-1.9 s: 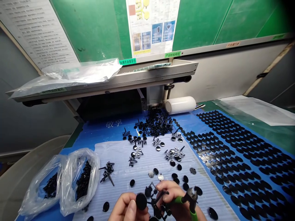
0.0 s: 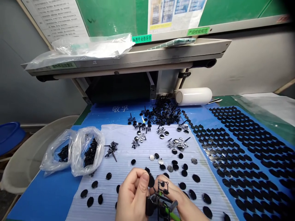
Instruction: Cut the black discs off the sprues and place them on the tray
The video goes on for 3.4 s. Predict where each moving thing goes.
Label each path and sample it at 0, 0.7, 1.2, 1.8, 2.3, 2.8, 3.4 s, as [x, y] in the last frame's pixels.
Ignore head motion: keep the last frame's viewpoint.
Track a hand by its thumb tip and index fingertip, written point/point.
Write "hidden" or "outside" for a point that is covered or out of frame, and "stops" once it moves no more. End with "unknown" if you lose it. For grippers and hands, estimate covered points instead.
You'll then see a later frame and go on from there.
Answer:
green-handled cutters: [168, 211] [162, 198] [154, 179] [147, 178] [143, 180] [135, 178] [147, 159]
black plastic sprue: [160, 195] [159, 185] [157, 183] [142, 166] [135, 166] [128, 163] [140, 165]
large black disc: [149, 206] [140, 192] [137, 195] [127, 189] [118, 194] [111, 190] [127, 210]
small black disc: [151, 180] [145, 170] [144, 174] [131, 168] [125, 173] [117, 172] [129, 184]
left hand: [148, 172]/[149, 185] [142, 162]/[142, 179] [142, 167]/[141, 181] [129, 164]/[129, 183] [123, 168]/[121, 188] [115, 169]/[114, 184] [125, 189]/[125, 200]
right hand: [168, 216]/[152, 200] [168, 203]/[156, 194] [160, 188]/[153, 178] [152, 184]/[144, 173] [150, 187]/[140, 179] [143, 186]/[135, 183] [144, 164]/[146, 164]

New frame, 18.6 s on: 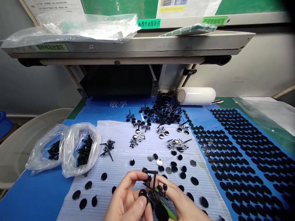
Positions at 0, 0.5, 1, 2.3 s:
green-handled cutters: [165, 207] [168, 211] [165, 212] [160, 172]
black plastic sprue: [154, 187] [158, 189] [158, 192] [143, 185]
right hand: [172, 218]/[152, 199] [161, 218]/[152, 204] [163, 217]/[154, 210] [152, 189]/[156, 181]

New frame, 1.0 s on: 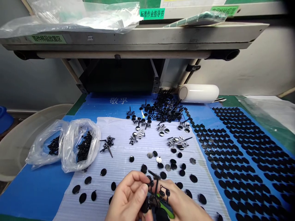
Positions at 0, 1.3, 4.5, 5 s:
green-handled cutters: [164, 208] [160, 169] [163, 189] [165, 197]
black plastic sprue: [156, 189] [141, 183] hidden hidden
left hand: [147, 181]/[147, 183] [120, 180]/[120, 175] unknown
right hand: [161, 213]/[152, 206] [150, 186]/[155, 178] [159, 201]/[160, 192] [176, 207]/[169, 201]

